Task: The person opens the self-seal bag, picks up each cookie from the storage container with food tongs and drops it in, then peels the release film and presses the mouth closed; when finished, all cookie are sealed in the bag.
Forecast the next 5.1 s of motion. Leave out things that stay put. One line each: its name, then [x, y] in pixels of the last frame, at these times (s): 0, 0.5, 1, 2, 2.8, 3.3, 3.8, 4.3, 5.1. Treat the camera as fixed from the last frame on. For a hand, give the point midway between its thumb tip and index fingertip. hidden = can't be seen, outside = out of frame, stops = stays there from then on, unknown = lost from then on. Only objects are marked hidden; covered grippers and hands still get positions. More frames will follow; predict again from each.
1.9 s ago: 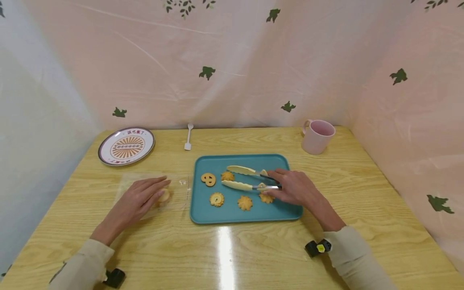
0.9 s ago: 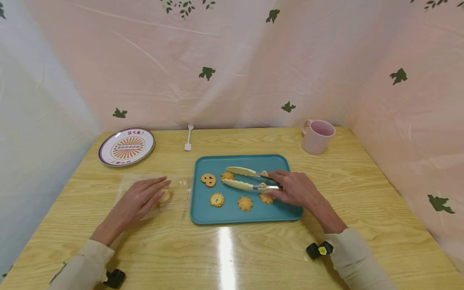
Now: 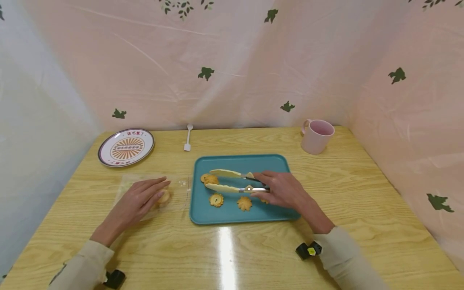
cream-tipped food tongs: [239, 182] [226, 187] [215, 191] [200, 191] [194, 191] [190, 192] [196, 192] [208, 190] [233, 181]
flower-shaped cookie: [211, 179] [197, 187] [186, 191] [172, 192] [167, 194] stops
right hand: [253, 187] [241, 191] [229, 193] [215, 195] [208, 194] [204, 195] [210, 195] [224, 192] [245, 184]

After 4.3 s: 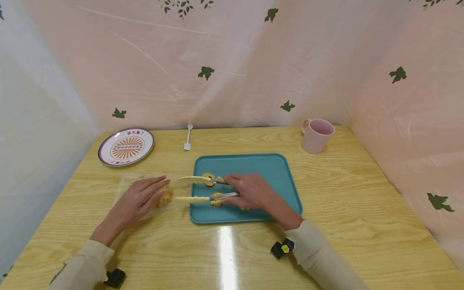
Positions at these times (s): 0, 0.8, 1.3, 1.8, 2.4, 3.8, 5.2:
cream-tipped food tongs: [208, 189] [233, 180] [236, 181] [235, 182] [236, 182] [232, 183] [202, 191]
pretzel-shaped cookie: [208, 178] [208, 178] [208, 178] [208, 178] [210, 180] [205, 182] [173, 191]
right hand: [224, 192] [245, 184] [248, 184] [246, 184] [247, 184] [247, 188] [216, 193]

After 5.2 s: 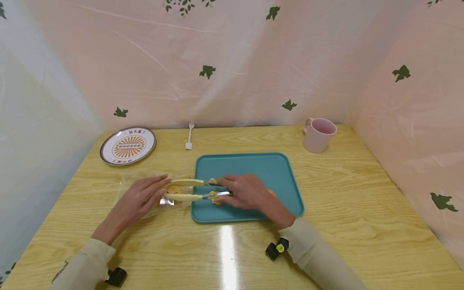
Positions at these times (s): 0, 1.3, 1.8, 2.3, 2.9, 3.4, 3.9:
cream-tipped food tongs: [203, 190] [194, 189] [199, 188] [212, 188] [236, 190] [245, 196] [247, 199]
right hand: [218, 192] [207, 192] [214, 191] [226, 191] [249, 193] [260, 199] [261, 201]

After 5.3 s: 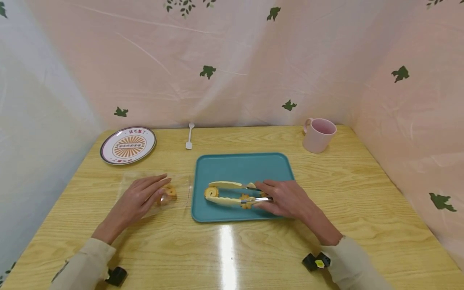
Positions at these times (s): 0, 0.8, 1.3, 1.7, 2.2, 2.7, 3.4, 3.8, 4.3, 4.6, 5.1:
cream-tipped food tongs: [241, 194] [217, 190] [211, 191] [205, 190] [199, 191] [195, 190] [197, 190] [205, 190] [229, 188] [243, 188] [265, 193]
round ring cookie: [212, 193] [188, 191] [182, 193] [177, 192] [172, 191] [170, 190] stops
right hand: [254, 197] [232, 193] [225, 194] [220, 193] [213, 194] [208, 193] [210, 193] [220, 192] [243, 191] [257, 193] [278, 198]

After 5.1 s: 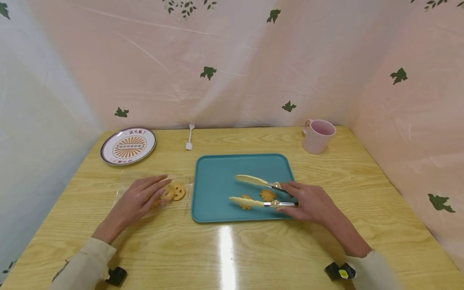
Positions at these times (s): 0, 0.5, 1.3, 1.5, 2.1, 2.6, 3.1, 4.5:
cream-tipped food tongs: [265, 193] [274, 199] [278, 205] [279, 205] [277, 206] [274, 204] [263, 197] [225, 189]
flower-shaped cookie: [246, 202] [246, 202] [246, 202] [246, 202] [245, 202] [243, 200] [233, 195] [196, 188]
right hand: [278, 198] [286, 205] [290, 208] [291, 208] [289, 210] [286, 208] [277, 201] [239, 192]

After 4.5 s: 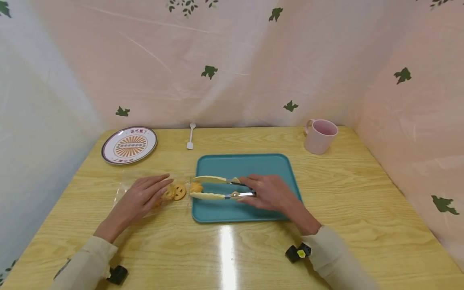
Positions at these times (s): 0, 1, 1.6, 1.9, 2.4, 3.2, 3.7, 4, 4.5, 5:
cream-tipped food tongs: [225, 188] [211, 191] [205, 190] [205, 191] [201, 190] [200, 190] stops
flower-shaped cookie: [196, 188] [180, 191] [176, 190] [174, 191] [172, 190] stops
right hand: [239, 192] [224, 194] [219, 193] [219, 193] [215, 192] [214, 192] stops

